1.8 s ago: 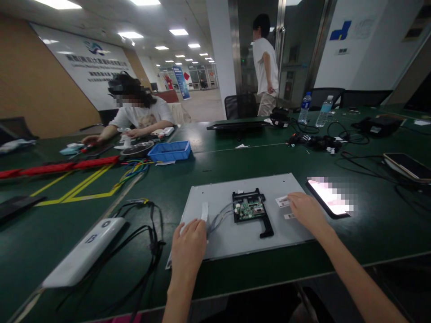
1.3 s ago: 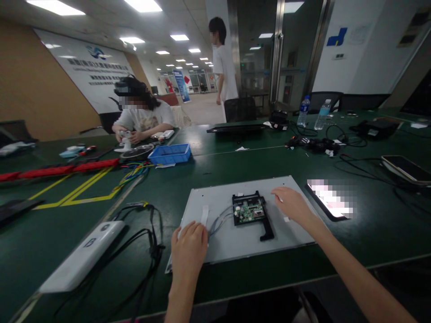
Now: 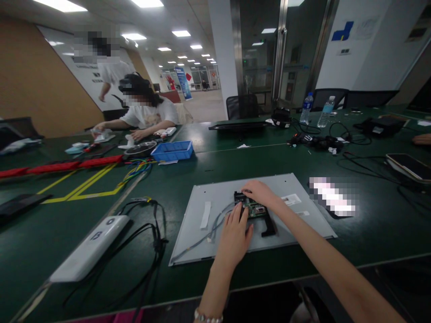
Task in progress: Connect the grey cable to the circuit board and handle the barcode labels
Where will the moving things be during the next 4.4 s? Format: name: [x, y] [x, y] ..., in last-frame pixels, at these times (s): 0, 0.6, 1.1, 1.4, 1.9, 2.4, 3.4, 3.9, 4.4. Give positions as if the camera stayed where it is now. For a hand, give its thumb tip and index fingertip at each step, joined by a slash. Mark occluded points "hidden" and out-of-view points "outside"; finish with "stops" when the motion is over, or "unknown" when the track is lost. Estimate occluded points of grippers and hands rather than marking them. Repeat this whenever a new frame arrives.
small white tape square: [241, 191] [265, 181] [266, 181] [266, 181] [266, 181] [266, 181] [267, 181] [267, 180] [244, 189]
left hand: [249, 226]/[249, 210] [249, 225]/[250, 209] [235, 214]/[229, 200] [221, 218]/[215, 208] [220, 214]/[214, 206] [251, 217]/[253, 205] [250, 211]/[241, 188] [252, 220]/[241, 188] [251, 219]/[239, 189]
right hand: [244, 193]/[241, 193] [269, 182]/[266, 183] [279, 195]/[276, 185] [283, 218]/[280, 203] [292, 209]/[287, 200] [235, 255]/[228, 247] [270, 184]/[267, 177] [269, 182]/[268, 183] [248, 189]/[245, 190]

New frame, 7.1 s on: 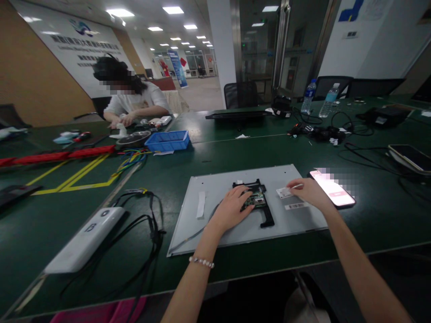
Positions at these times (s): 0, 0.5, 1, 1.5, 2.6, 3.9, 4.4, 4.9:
long white tape strip: [201, 204] [201, 204] [201, 204] [201, 204] [200, 212] [214, 218] stops
short white tape label: [286, 191] [269, 198] [267, 199] [269, 198] [269, 200] stops
left hand: [252, 206]/[255, 194] [260, 211]/[265, 197] [262, 210]/[269, 203] [250, 200]/[255, 187] [201, 202]/[204, 201] [209, 218]/[214, 211] [212, 221]/[213, 212] [214, 223]/[213, 210]
right hand: [290, 191]/[287, 189] [274, 197]/[272, 197] [273, 199]/[269, 200] [274, 197]/[269, 198] [275, 197]/[270, 197] [216, 262]/[215, 231] [216, 262]/[217, 232] [218, 274]/[220, 237]

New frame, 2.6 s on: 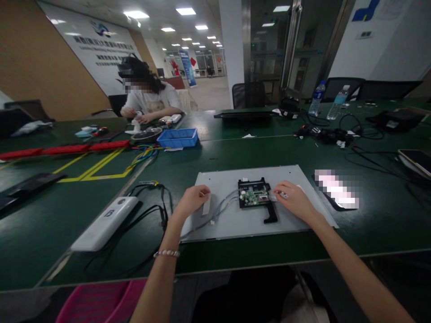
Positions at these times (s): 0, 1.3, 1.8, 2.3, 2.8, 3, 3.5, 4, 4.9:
long white tape strip: [207, 205] [220, 210] [221, 211] [221, 211] [222, 213] [222, 212] [220, 212] [219, 207] [211, 193]
left hand: [208, 196]/[210, 195] [215, 210]/[219, 204] [218, 214]/[218, 206] [219, 215]/[218, 204] [219, 215]/[218, 204] [219, 216]/[218, 207] [222, 215]/[218, 205] [227, 226]/[228, 218] [212, 204]/[215, 202]
right hand: [278, 194]/[274, 195] [220, 250]/[220, 223] [221, 250]/[222, 224] [223, 261]/[224, 228] [243, 238]/[236, 220] [272, 199]/[264, 191] [282, 185]/[277, 184] [277, 200]/[272, 194] [277, 202]/[271, 199]

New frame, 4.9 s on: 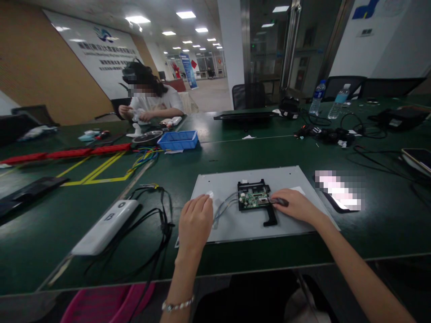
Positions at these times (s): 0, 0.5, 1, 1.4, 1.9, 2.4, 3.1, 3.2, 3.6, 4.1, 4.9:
long white tape strip: [210, 196] [209, 200] [208, 204] stops
small white tape square: [244, 182] [244, 182] [246, 181] [247, 181] [259, 179] [272, 177] [271, 178] [270, 178] hidden hidden [243, 183]
short white tape label: [272, 200] [272, 197] [286, 192] stops
left hand: [211, 207]/[215, 205] [226, 200]/[226, 197] [246, 183]/[244, 186] [242, 182]/[245, 184] [270, 177]/[271, 179] [256, 188]/[251, 174] [254, 211]/[243, 186] stops
right hand: [277, 205]/[271, 201] [280, 200]/[272, 200] [295, 193]/[288, 192] [294, 192]/[287, 192] [295, 192]/[288, 192] [292, 191]/[285, 188] [275, 180]/[274, 180] [274, 178]/[272, 179] [249, 181]/[248, 181] [247, 184]/[248, 188] [278, 187]/[273, 182]

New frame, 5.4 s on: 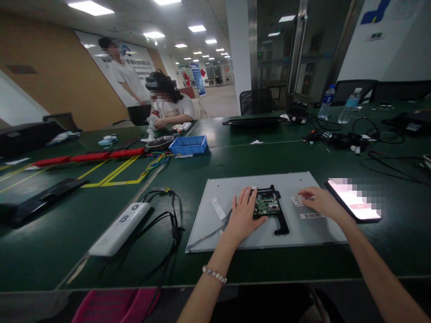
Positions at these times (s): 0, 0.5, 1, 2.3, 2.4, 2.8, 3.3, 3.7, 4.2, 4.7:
long white tape strip: [218, 208] [218, 208] [218, 208] [218, 208] [218, 208] [218, 208] [220, 202] [230, 219] stops
short white tape label: [298, 199] [297, 200] [293, 202] [283, 206] stops
left hand: [264, 218]/[258, 191] [264, 218]/[261, 193] [265, 218]/[264, 195] [270, 212]/[272, 200] [252, 203]/[254, 192] [215, 200]/[213, 191] [214, 193]/[215, 194] [226, 208]/[226, 209] [227, 222]/[231, 216] [229, 222]/[230, 213]
right hand: [303, 201]/[298, 196] [303, 201]/[300, 199] [297, 202]/[293, 201] [289, 202]/[286, 204] [290, 201]/[287, 204] [291, 202]/[287, 204] [291, 202]/[287, 204] [273, 215]/[264, 206] [232, 264]/[229, 231] [234, 269]/[231, 237]

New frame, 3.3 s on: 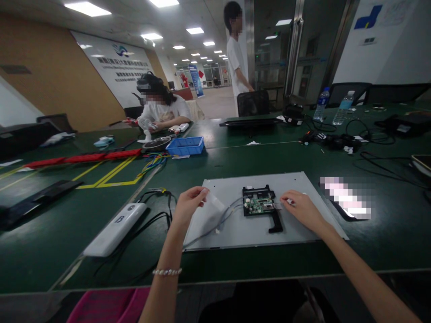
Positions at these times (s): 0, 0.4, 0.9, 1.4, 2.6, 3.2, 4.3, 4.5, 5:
long white tape strip: [215, 202] [226, 219] [227, 220] [226, 219] [220, 212] [211, 202] stops
small white tape square: [249, 188] [249, 188] [249, 188] [249, 188] [249, 188] [249, 188] [252, 183] [261, 183] [283, 185]
short white tape label: [278, 205] [278, 205] [278, 206] [278, 206] [277, 203] [290, 199] [296, 197] stops
left hand: [209, 193]/[211, 194] [221, 208]/[222, 209] [223, 222]/[227, 216] [225, 221]/[226, 212] [225, 224]/[229, 223] [211, 215]/[215, 217] [252, 181]/[250, 185] [270, 179]/[270, 180] [268, 186]/[267, 175]
right hand: [285, 201]/[281, 204] [267, 214]/[259, 205] [227, 262]/[224, 230] [229, 267]/[226, 236] [284, 209]/[277, 206] [296, 203]/[288, 199] [307, 197]/[300, 197] stops

